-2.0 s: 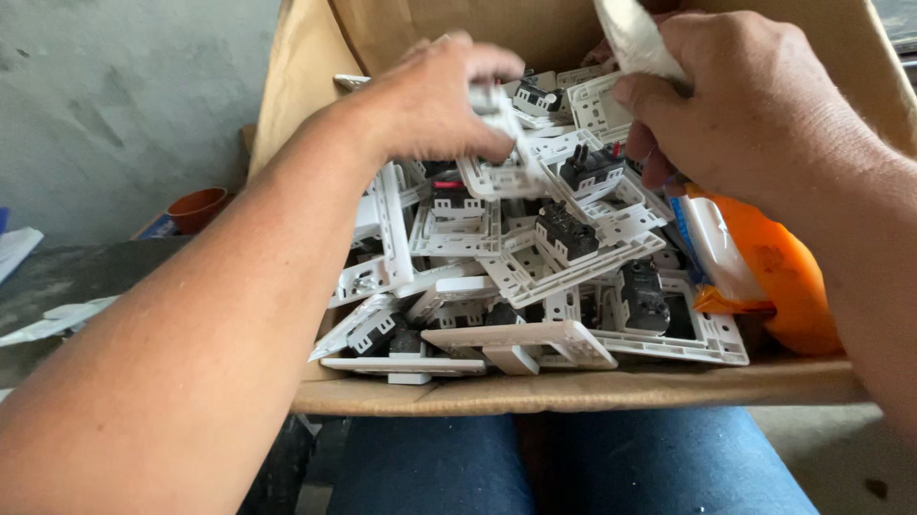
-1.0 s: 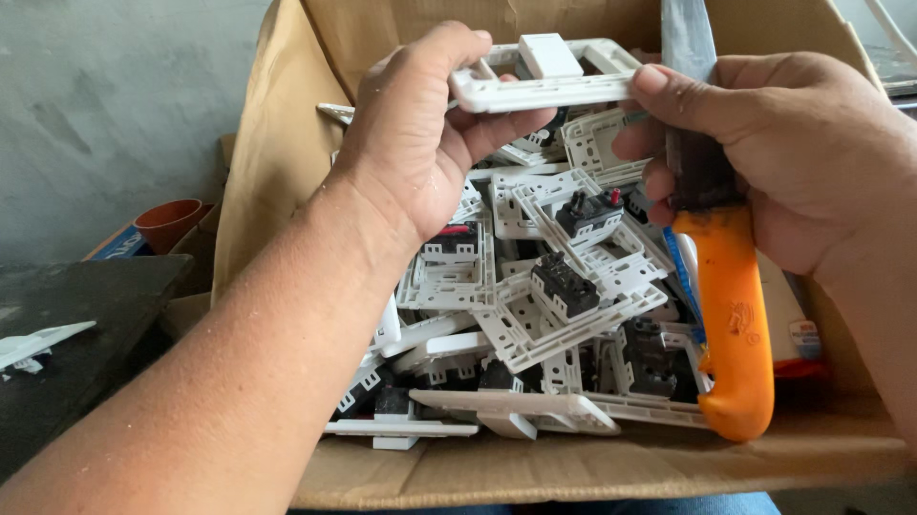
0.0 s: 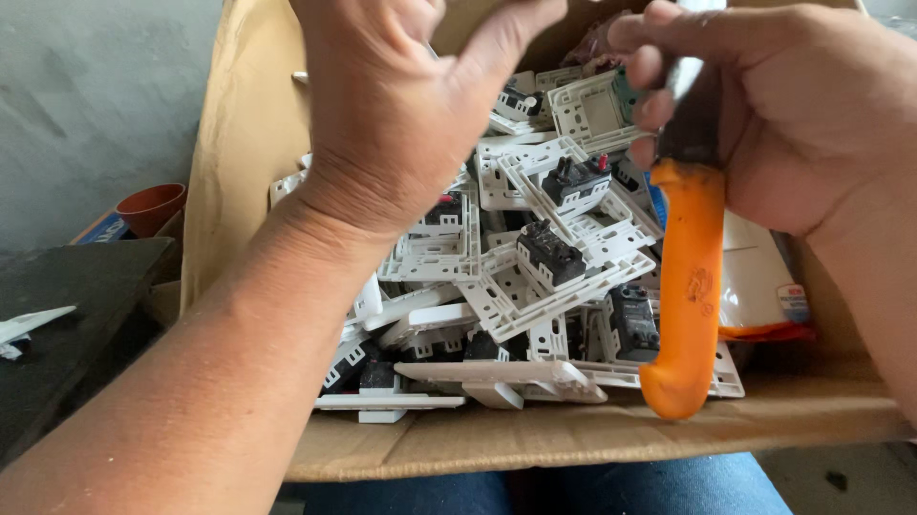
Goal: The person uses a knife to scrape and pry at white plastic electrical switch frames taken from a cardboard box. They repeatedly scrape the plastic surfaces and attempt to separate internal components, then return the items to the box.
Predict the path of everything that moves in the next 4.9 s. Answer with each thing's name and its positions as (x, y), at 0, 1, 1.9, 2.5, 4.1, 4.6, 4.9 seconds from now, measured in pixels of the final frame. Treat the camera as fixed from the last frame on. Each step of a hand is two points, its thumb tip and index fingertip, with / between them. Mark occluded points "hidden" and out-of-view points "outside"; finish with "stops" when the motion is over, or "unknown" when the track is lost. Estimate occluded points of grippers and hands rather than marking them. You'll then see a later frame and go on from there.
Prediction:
knife with orange handle: (691, 160) (690, 159) (710, 168) (638, 193) (654, 148) (635, 159) (639, 143)
white plastic switch frame: (365, 296) (365, 296) (365, 296) (365, 296) (478, 71) (481, 76) (479, 57)
right hand: (644, 29)/(641, 31) (677, 5)/(670, 23) (670, 16)/(668, 32) (574, 128)/(568, 152) (552, 85)/(570, 85) (547, 103)/(553, 104) (544, 86)/(555, 85)

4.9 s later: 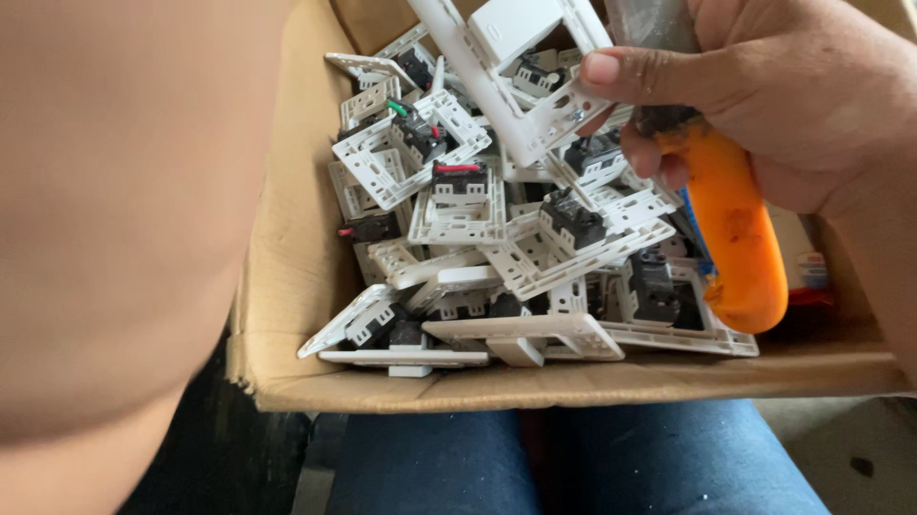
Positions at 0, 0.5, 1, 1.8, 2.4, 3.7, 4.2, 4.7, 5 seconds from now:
knife with orange handle: (676, 129) (684, 161) (736, 136) (744, 48) outside (720, 109) (724, 78) (686, 72) (673, 73)
white plastic switch frame: (513, 43) (504, 142) (517, 92) (523, 55) outside (598, 75) (547, 47) (543, 58) (545, 58)
right hand: (578, 70)/(589, 68) (580, 146)/(616, 156) (609, 91)/outside outside outside (638, 51)/(664, 24) outside (598, 2)/(608, 41) outside/(611, 20)

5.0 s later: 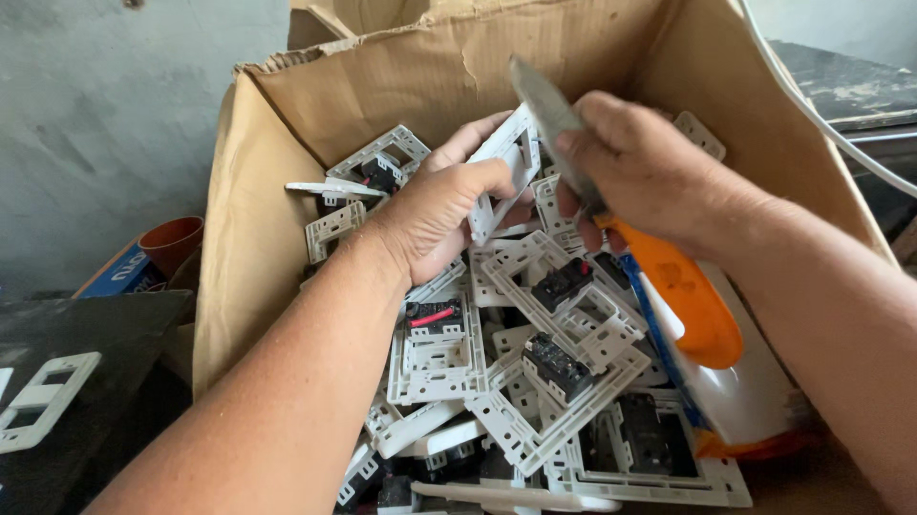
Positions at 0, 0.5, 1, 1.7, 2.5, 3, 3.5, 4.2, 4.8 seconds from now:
knife with orange handle: (609, 215) (632, 182) (629, 199) (625, 206) (620, 227) (603, 235) (607, 199) (578, 196) (597, 199)
white plastic switch frame: (506, 172) (525, 152) (522, 162) (522, 185) (507, 196) (508, 197) (513, 191) (495, 180) (488, 171)
left hand: (510, 185)/(529, 121) (511, 166)/(548, 91) (511, 140)/(573, 118) (528, 173)/(567, 152) (517, 172)/(543, 169) (513, 162)/(542, 159) (508, 160)/(537, 158) (498, 153)/(522, 149) (487, 142)/(525, 139)
right hand: (557, 132)/(556, 163) (596, 88)/(587, 126) (573, 116)/(582, 151) (569, 122)/(591, 168) (540, 156)/(579, 200) (522, 158)/(555, 201) (527, 139)/(561, 151) (537, 179)/(560, 181) (540, 165)/(570, 165)

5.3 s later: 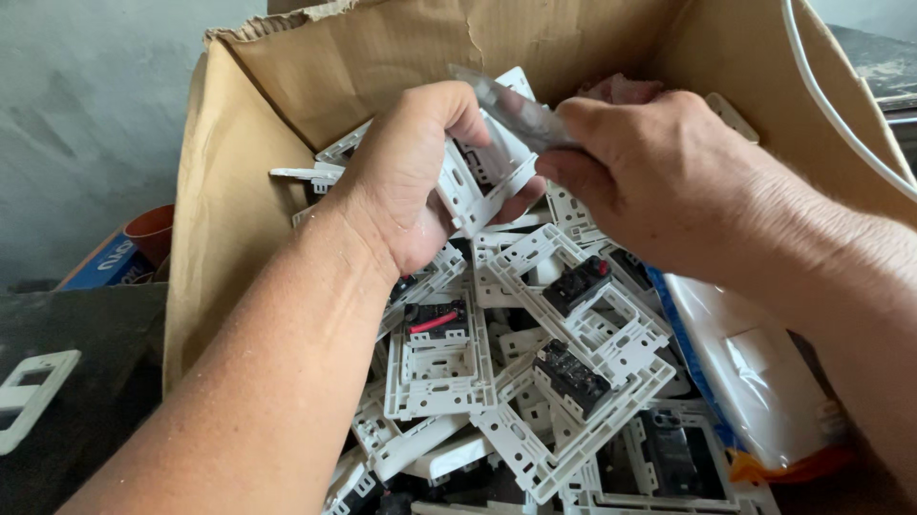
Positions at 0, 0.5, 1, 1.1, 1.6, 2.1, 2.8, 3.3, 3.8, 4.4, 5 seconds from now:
knife with orange handle: (609, 179) (640, 160) (651, 193) (645, 199) (668, 187) (610, 257) (661, 231) (662, 228) (626, 202) (609, 233) (656, 203)
white plastic switch frame: (487, 157) (498, 143) (546, 112) (524, 127) (464, 131) (475, 148) (457, 127) (467, 112) (448, 109) (453, 111) (453, 124)
left hand: (484, 118)/(518, 105) (491, 112)/(536, 112) outside/(475, 4) outside/(491, 56) (417, 66)/(472, 89) (444, 107)/(467, 114) (422, 74)/(456, 74) (423, 58)/(448, 37) (406, 59)/(427, 47) (398, 63)/(434, 46) (398, 114)/(449, 94)
right hand: (543, 166)/(568, 151) (565, 148)/(588, 168) (534, 143)/(585, 114) (521, 183)/(564, 130) (579, 128)/(606, 104) (516, 200)/(529, 135) (582, 129)/(576, 141) (569, 134)/(597, 168) (530, 131)/(552, 138) (487, 179)/(519, 191) (566, 133)/(606, 168)

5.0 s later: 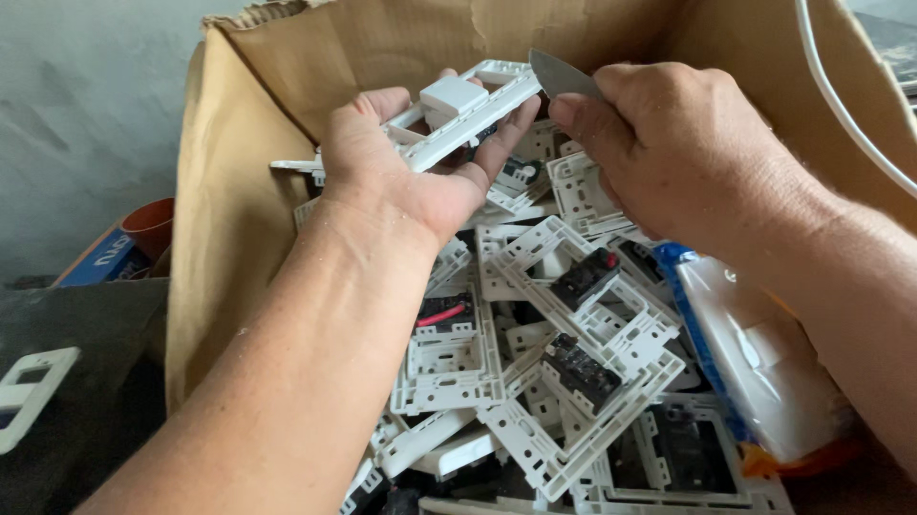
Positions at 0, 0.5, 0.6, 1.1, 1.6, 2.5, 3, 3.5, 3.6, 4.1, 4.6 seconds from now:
knife with orange handle: (673, 193) (676, 205) (641, 218) (686, 185) (685, 186) (609, 233) (618, 226) (628, 223) (654, 189) (667, 230) (661, 199)
white plastic switch frame: (461, 112) (468, 108) (469, 105) (491, 109) (504, 103) (493, 96) (518, 124) (519, 127) (527, 120) (527, 107) (533, 88)
left hand: (403, 100)/(457, 80) (407, 111)/(475, 89) (409, 114)/(475, 83) (430, 116)/(499, 71) (438, 118)/(505, 68) (433, 99)/(481, 91) (481, 129)/(512, 112) (483, 128)/(512, 110) (482, 126)/(508, 109) (483, 137)/(531, 101) (487, 113)/(540, 70)
right hand: (580, 120)/(621, 157) (570, 114)/(613, 162) (517, 116)/(570, 158) (580, 93)/(635, 137) (559, 78)/(603, 119) (532, 131)/(568, 161) (543, 132)/(559, 173) (535, 118)/(556, 145) (565, 90)/(600, 129) (546, 145)/(572, 53) (545, 122)/(581, 41)

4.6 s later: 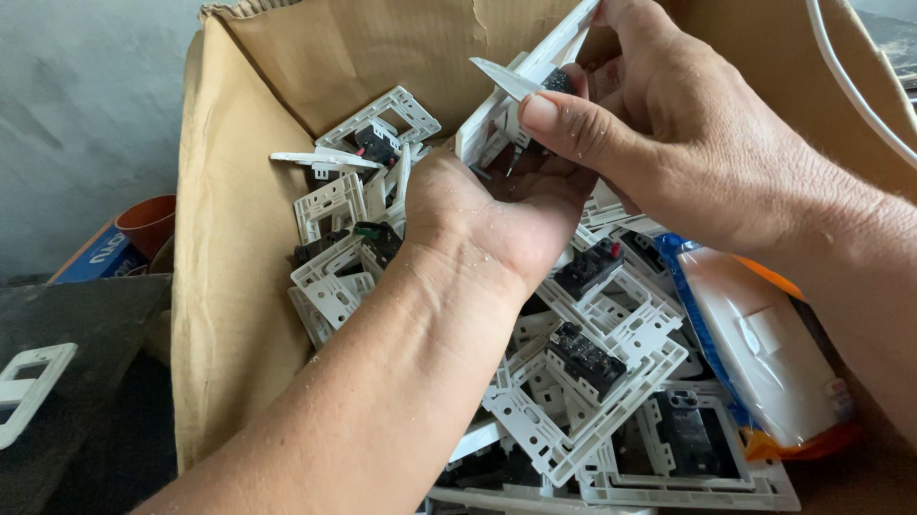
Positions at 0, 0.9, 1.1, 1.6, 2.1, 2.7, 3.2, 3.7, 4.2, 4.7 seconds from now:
knife with orange handle: (652, 193) (624, 237) (625, 237) (631, 228) (621, 209) (624, 203) (625, 190) (696, 183) (673, 199) (667, 200)
white plastic switch frame: (523, 83) (492, 169) (495, 169) (496, 178) (503, 160) (503, 159) (511, 160) (475, 159) (488, 173) (513, 181)
left hand: (478, 109)/(530, 66) (509, 88)/(537, 154) (507, 90)/(536, 157) (519, 110)/(546, 127) (537, 95)/(566, 116) (523, 115)/(552, 122) (532, 116)/(559, 139) (472, 81)/(507, 130) (495, 96)/(520, 163) (525, 108)/(541, 163)
right hand: (535, 116)/(570, 35) (510, 203)/(552, 69) (508, 211)/(554, 66) (500, 160)/(536, 35) (512, 166)/(542, 77) (523, 151)/(534, 82) (517, 144)/(529, 71) (585, 89)/(572, 116) (565, 72)/(592, 152) (562, 57)/(588, 142)

